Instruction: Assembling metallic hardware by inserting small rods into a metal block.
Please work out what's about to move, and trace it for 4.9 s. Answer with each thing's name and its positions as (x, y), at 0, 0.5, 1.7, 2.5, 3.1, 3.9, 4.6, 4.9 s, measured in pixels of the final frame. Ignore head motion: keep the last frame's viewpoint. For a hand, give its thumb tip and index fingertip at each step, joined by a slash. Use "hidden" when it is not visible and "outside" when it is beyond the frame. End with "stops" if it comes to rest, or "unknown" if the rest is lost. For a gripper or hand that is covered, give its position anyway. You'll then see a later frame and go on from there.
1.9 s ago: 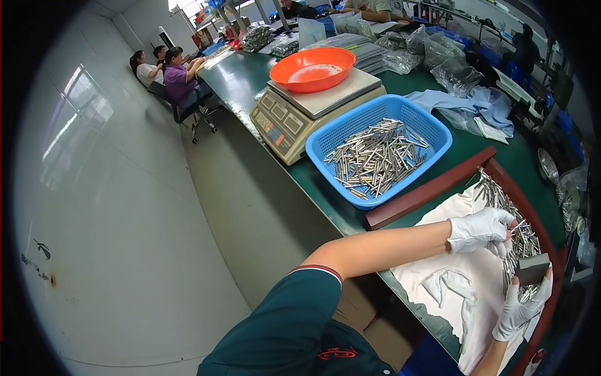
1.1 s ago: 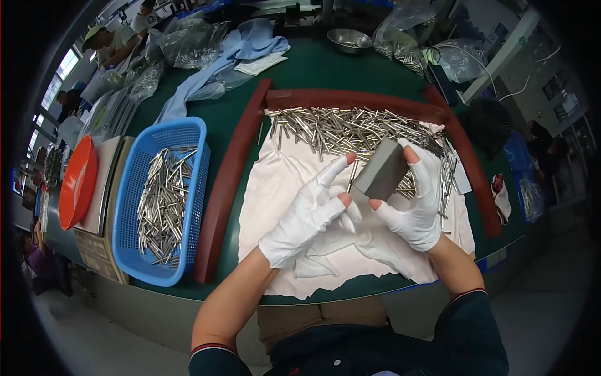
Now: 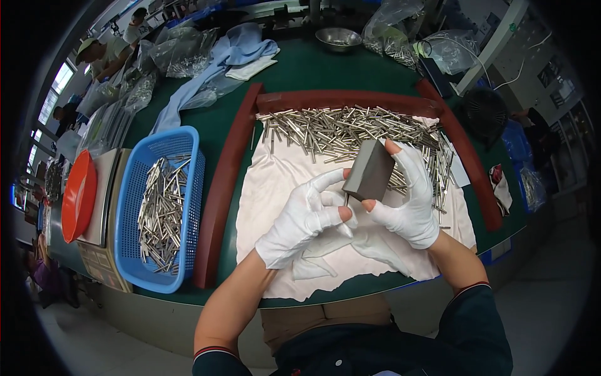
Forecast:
gray rectangular block: (369, 171) (368, 171) (368, 171) (364, 171) (382, 158) (372, 169) stops
small silver metal rod: (347, 195) (346, 197) (345, 187) (347, 198) (338, 177) (342, 181) (348, 194) (344, 186)
left hand: (349, 211)/(347, 174) (352, 211)/(343, 172) (350, 213)/(345, 167) (353, 212)/(340, 167) (342, 201)/(330, 157) (346, 205)/(338, 163) (356, 216)/(345, 168) (351, 216)/(342, 168)
right hand: (365, 203)/(384, 141) (363, 200)/(386, 141) (360, 203)/(386, 144) (360, 202)/(386, 144) (373, 187)/(408, 131) (366, 197)/(392, 140) (361, 201)/(388, 140) (362, 204)/(393, 145)

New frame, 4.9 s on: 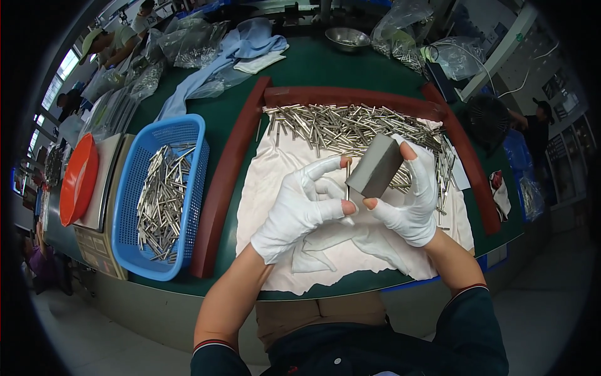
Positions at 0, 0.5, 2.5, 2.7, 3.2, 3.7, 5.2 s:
left hand: (354, 210)/(346, 163) (357, 215)/(350, 168) (349, 204)/(336, 154) (351, 205)/(339, 154) (355, 209)/(346, 162) (358, 210)/(348, 164) (350, 205)/(343, 158)
right hand: (365, 200)/(398, 142) (363, 203)/(402, 144) (368, 193)/(408, 152) (368, 194)/(411, 157) (362, 199)/(398, 170) (363, 200)/(397, 171) (365, 196)/(399, 160)

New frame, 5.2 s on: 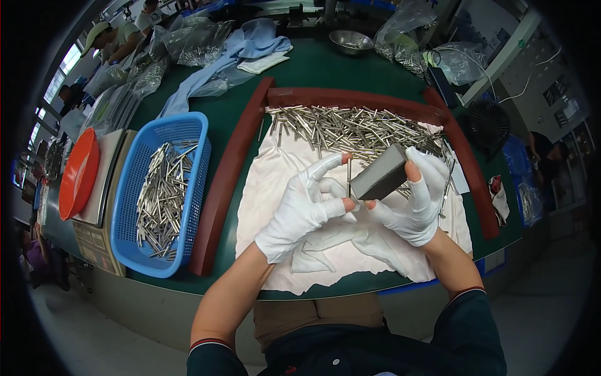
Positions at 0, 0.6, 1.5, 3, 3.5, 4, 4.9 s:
gray rectangular block: (379, 174) (383, 169) (374, 166) (383, 162) (372, 169) (370, 172) (377, 166)
small silver metal rod: (348, 178) (350, 179) (347, 177) (347, 176) (347, 180) (348, 195) (346, 180)
left hand: (352, 206)/(346, 159) (354, 202)/(347, 163) (352, 199)/(344, 160) (352, 199)/(342, 159) (352, 209)/(345, 166) (352, 212)/(347, 172) (352, 207)/(343, 163)
right hand: (367, 197)/(401, 162) (371, 193)/(404, 148) (369, 193)/(388, 137) (371, 193)/(405, 142) (369, 198)/(386, 142) (371, 200)/(382, 144) (372, 194)/(395, 144)

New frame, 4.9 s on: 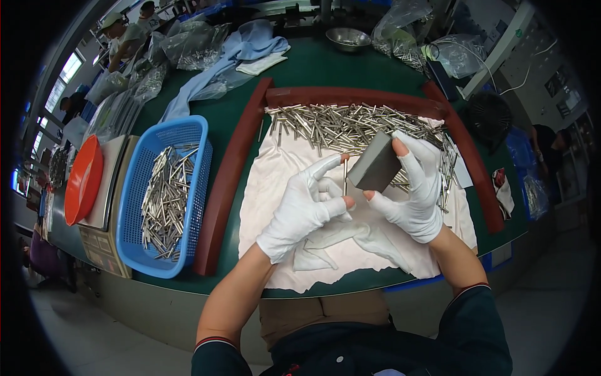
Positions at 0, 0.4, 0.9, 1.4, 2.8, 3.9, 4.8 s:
gray rectangular block: (375, 163) (369, 164) (377, 162) (368, 164) (364, 170) (376, 156) (371, 158)
small silver metal rod: (345, 178) (345, 181) (339, 173) (345, 175) (343, 195) (341, 176) (343, 177)
right hand: (372, 191)/(391, 140) (368, 196)/(380, 141) (372, 189)/(391, 142) (368, 192)/(385, 140) (367, 197)/(375, 145) (372, 184)/(388, 133) (366, 189)/(385, 132)

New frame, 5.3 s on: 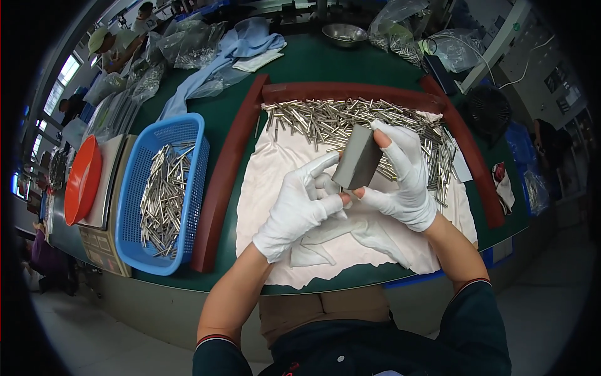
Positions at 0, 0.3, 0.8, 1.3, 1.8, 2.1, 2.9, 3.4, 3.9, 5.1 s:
gray rectangular block: (357, 158) (375, 147) (375, 150) (380, 141) (367, 152) (370, 151) (378, 148) (368, 156) (368, 160) (369, 155)
small silver metal rod: (341, 189) (337, 169) (331, 164) (335, 164) (337, 168) (336, 166) (336, 166) (339, 169) (345, 176) (340, 169)
left hand: (347, 196)/(340, 154) (341, 197)/(333, 152) (336, 189)/(328, 143) (335, 189)/(330, 145) (340, 189)/(330, 149) (340, 188)/(330, 150) (333, 185)/(333, 151) (342, 189)/(340, 154) (348, 196)/(345, 163) (344, 189)/(334, 153)
right hand: (361, 188)/(374, 131) (372, 177)/(386, 120) (375, 175)/(387, 123) (374, 169)/(394, 117) (365, 179)/(377, 126) (366, 182)/(382, 126) (370, 178)/(396, 123) (361, 186)/(382, 128) stops

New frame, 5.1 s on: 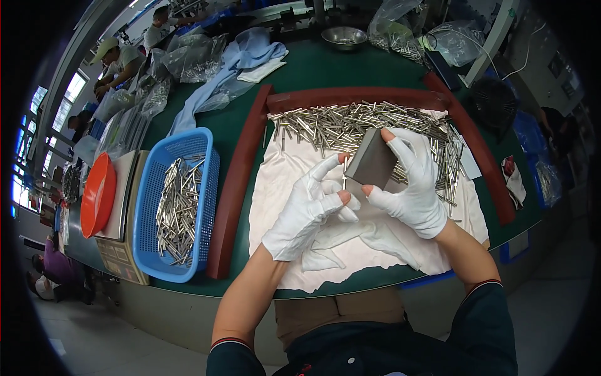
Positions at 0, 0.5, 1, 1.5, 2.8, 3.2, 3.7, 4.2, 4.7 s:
gray rectangular block: (372, 159) (370, 159) (371, 158) (377, 153) (394, 140) (399, 137) (391, 135) (397, 137) (419, 118)
small silver metal rod: (345, 174) (342, 173) (341, 170) (339, 168) (318, 159) (288, 152) (281, 168) hidden hidden
left hand: (349, 194)/(340, 159) (346, 194)/(341, 158) (341, 189)/(339, 156) (340, 186)/(339, 152) (330, 188)/(321, 152) (274, 158)/(275, 156) (274, 163)/(264, 171) (215, 149)/(245, 140) (272, 143)/(273, 139)
right hand: (367, 190)/(380, 133) (369, 188)/(384, 134) (370, 184)/(390, 133) (372, 182)/(392, 127) (384, 168)/(413, 116) (388, 161)/(416, 115) (386, 161)/(411, 113) (394, 157)/(414, 113) (419, 120)/(434, 104)

